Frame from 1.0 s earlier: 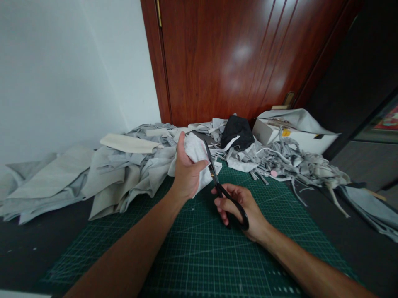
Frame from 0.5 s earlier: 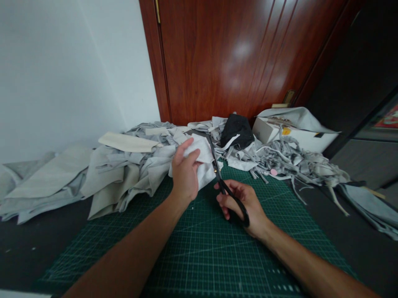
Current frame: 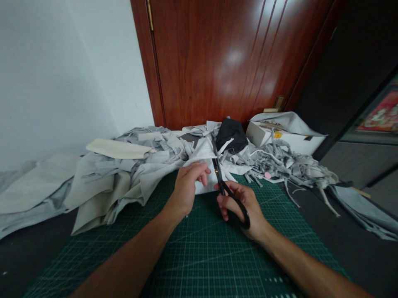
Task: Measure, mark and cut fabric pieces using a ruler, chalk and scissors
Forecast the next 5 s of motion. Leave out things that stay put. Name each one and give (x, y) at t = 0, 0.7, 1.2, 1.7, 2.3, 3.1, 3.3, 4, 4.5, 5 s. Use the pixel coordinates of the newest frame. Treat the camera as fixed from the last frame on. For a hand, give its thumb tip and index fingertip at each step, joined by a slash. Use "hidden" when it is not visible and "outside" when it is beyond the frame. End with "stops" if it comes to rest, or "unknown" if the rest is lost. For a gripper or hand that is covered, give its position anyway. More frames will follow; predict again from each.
black-handled scissors: (221, 182) (210, 191) (210, 191) (210, 191) (208, 194) (209, 192) stops
light grey fabric piece: (205, 164) (196, 177) (196, 176) (195, 176) (186, 158) (191, 159) stops
left hand: (205, 162)/(206, 181) (192, 156)/(184, 153) (193, 161)/(184, 145) (188, 158)/(180, 141) (192, 165)/(186, 140) (202, 172)/(200, 144) (202, 172)/(200, 144) stops
right hand: (214, 200)/(217, 194) (207, 218)/(209, 204) (208, 219)/(210, 205) (211, 220)/(208, 207) (205, 222)/(204, 208) (203, 218)/(205, 205) (203, 217)/(205, 204) (204, 215)/(206, 204) (204, 215)/(207, 205) (204, 211)/(207, 205)

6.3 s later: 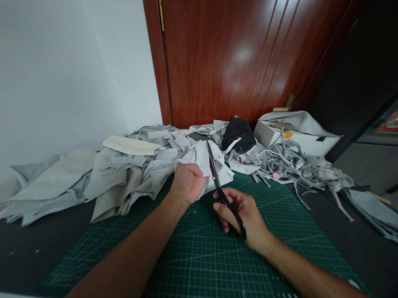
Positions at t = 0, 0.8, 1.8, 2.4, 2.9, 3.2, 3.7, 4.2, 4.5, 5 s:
light grey fabric piece: (204, 163) (200, 156) (204, 157) (205, 157) (204, 157) (205, 157) (204, 157) (204, 157) (204, 161) (199, 160)
left hand: (204, 172)/(207, 142) (209, 180)/(211, 143) (212, 186)/(213, 140) (213, 185)/(214, 142) (213, 185)/(218, 147) (212, 186)/(216, 145) (213, 185)/(218, 145) (210, 179)/(210, 140) (197, 148)/(197, 139) (197, 162)/(193, 137)
right hand: (208, 207)/(213, 201) (212, 205)/(214, 199) (215, 203)/(217, 197) (216, 200)/(219, 197) (215, 201)/(219, 198) (215, 200)/(220, 199) (214, 197)/(219, 198) (214, 195)/(218, 196) (212, 199)/(216, 198) (207, 211)/(213, 204)

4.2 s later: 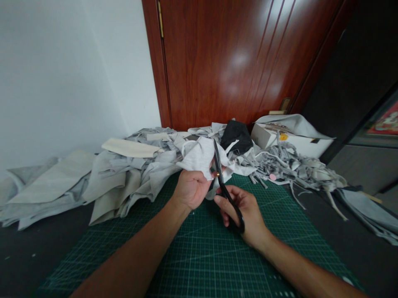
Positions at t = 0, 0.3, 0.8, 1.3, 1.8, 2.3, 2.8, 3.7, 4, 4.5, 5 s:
black-handled scissors: (222, 185) (219, 185) (214, 190) stops
light grey fabric piece: (203, 159) (202, 163) (198, 162) (192, 156) (193, 155) (194, 154) (194, 154) (193, 153) (193, 154) (193, 154) (198, 158)
left hand: (209, 180)/(208, 142) (196, 151)/(196, 141) (196, 163)/(192, 140) (197, 167)/(193, 138) (203, 173)/(199, 140) (204, 174)/(198, 139) (204, 174)/(202, 142) (206, 175)/(202, 143) (206, 175)/(202, 141) (207, 175)/(202, 141) (203, 172)/(200, 141)
right hand: (213, 196)/(216, 197) (211, 200)/(215, 199) (206, 211)/(212, 205) (206, 214)/(213, 205) (210, 212)/(212, 204) (215, 205)/(213, 202) (214, 203)/(214, 202) (209, 206)/(214, 204) (210, 204)/(213, 204) (211, 202)/(213, 205) (207, 205)/(212, 203)

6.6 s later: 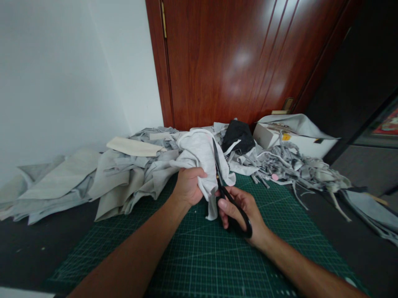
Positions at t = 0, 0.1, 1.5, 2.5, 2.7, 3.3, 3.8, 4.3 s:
light grey fabric piece: (203, 159) (203, 159) (204, 158) (204, 158) (202, 162) (205, 167) (207, 168) (209, 171)
left hand: (209, 176)/(212, 155) (210, 176)/(213, 155) (210, 178)/(212, 153) (208, 168)/(209, 148) (187, 141)/(204, 140) (208, 161)/(212, 157) (209, 160)/(215, 159) (213, 163)/(217, 160)
right hand: (216, 204)/(217, 201) (217, 202)/(217, 201) (217, 199)/(218, 200) (210, 206)/(215, 200) (208, 210)/(214, 201) (211, 210)/(218, 203) (216, 208)/(220, 203) (217, 204)/(220, 203)

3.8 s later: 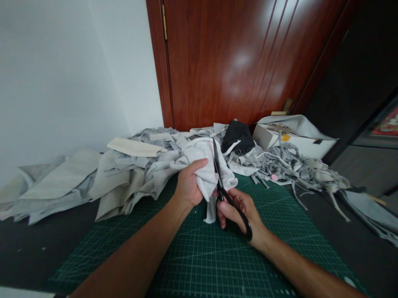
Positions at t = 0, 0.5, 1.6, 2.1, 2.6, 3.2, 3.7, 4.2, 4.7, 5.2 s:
black-handled scissors: (221, 189) (223, 187) (229, 182) (227, 182) (225, 180) (222, 184) (221, 185) (219, 185) stops
light grey fabric piece: (206, 168) (209, 171) (211, 170) (209, 181) (206, 178) (202, 181) stops
left hand: (209, 160)/(215, 159) (213, 164)/(217, 160) (204, 150)/(217, 159) (213, 145)/(207, 132) (208, 143)/(205, 144) (206, 138)/(204, 148) (207, 150)/(206, 139) (206, 138)/(203, 140) (197, 132)/(191, 151) (204, 137)/(199, 149)
right hand: (216, 208)/(220, 203) (217, 204)/(220, 202) (219, 194)/(222, 194) (217, 200)/(221, 194) (217, 197)/(222, 193) (212, 206)/(220, 198) (212, 206)/(220, 200) (210, 208)/(217, 202) stops

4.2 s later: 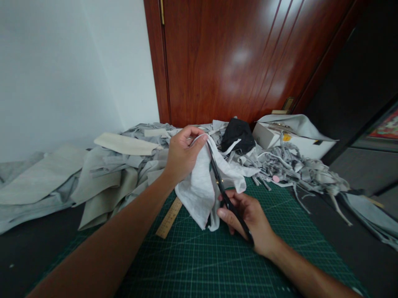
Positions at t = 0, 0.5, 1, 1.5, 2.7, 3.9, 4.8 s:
left hand: (209, 136)/(205, 138) (199, 129)/(191, 151) (206, 135)/(200, 148) (201, 131)/(193, 150) (205, 146)/(201, 148) (207, 141)/(204, 143) (206, 136)/(195, 155)
right hand: (213, 216)/(219, 208) (213, 216)/(219, 208) (213, 217)/(219, 208) (214, 224)/(221, 212) (212, 218)/(217, 206) stops

